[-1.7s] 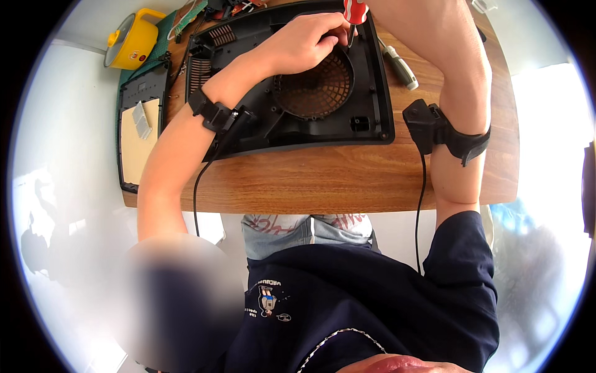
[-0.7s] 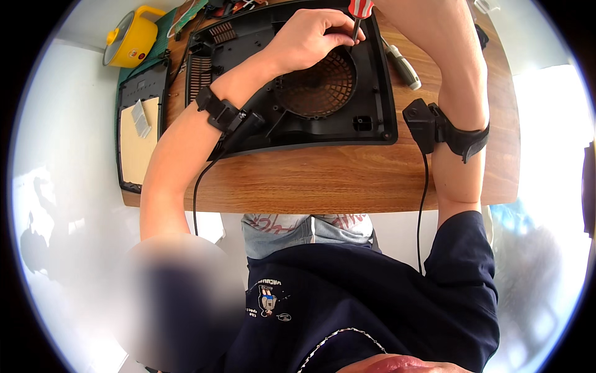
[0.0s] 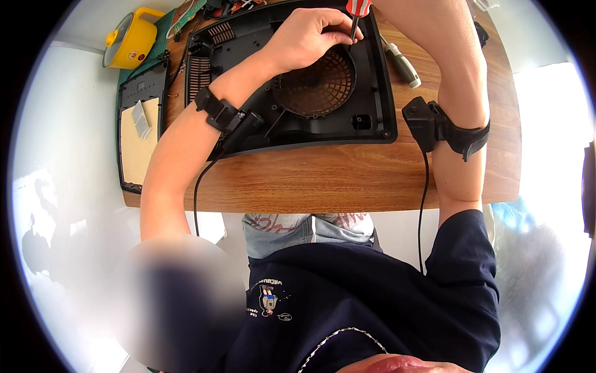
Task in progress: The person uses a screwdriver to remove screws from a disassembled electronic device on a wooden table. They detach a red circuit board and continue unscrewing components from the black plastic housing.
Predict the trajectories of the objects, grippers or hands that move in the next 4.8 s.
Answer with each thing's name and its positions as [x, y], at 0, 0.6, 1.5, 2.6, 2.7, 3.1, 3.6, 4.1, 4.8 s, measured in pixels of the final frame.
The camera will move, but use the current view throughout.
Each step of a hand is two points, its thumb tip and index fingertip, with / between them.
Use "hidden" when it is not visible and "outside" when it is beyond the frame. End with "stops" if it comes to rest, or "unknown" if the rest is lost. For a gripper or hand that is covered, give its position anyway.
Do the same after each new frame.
red and white flag-pattern screwdriver: [359, 7] [360, 9] [361, 6] outside outside outside outside outside outside
left hand: [351, 37]/[355, 34] [350, 41]/[354, 32] [358, 33]/[355, 23] outside outside outside [365, 1]/outside [358, 6]/outside outside

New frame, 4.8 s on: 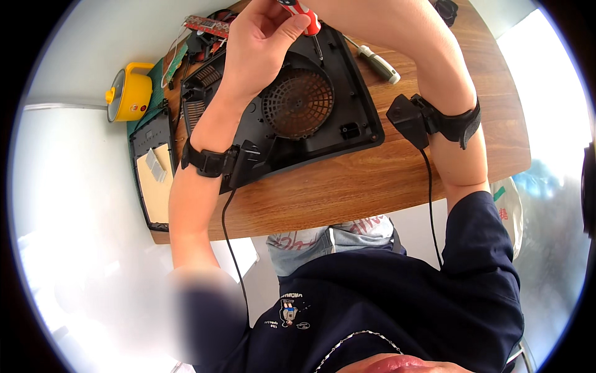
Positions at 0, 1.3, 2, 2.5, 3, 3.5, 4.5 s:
red and white flag-pattern screwdriver: [304, 17] [302, 21] outside [289, 7] [322, 59] [334, 61] [333, 54]
small silver screw: [322, 62] hidden hidden hidden hidden [237, 111] [237, 111]
left hand: [316, 14]/outside [320, 59]/[316, 57] [272, 45]/[265, 45] [238, 113]/[235, 111] [244, 115]/[243, 109] [210, 108]/[210, 99] [185, 108]/[190, 101]

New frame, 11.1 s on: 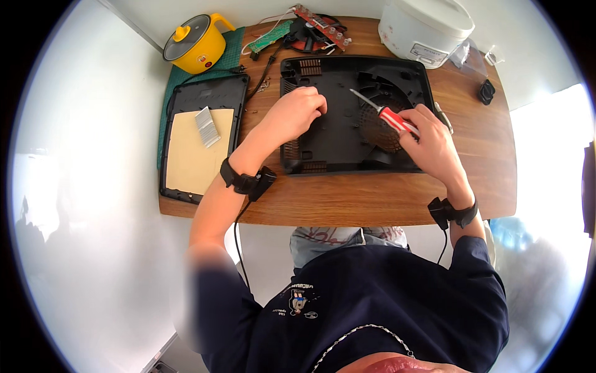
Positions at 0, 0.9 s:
red and white flag-pattern screwdriver: [393, 118] [332, 111]
right hand: [405, 131]/[402, 118] [341, 127]/[346, 112]

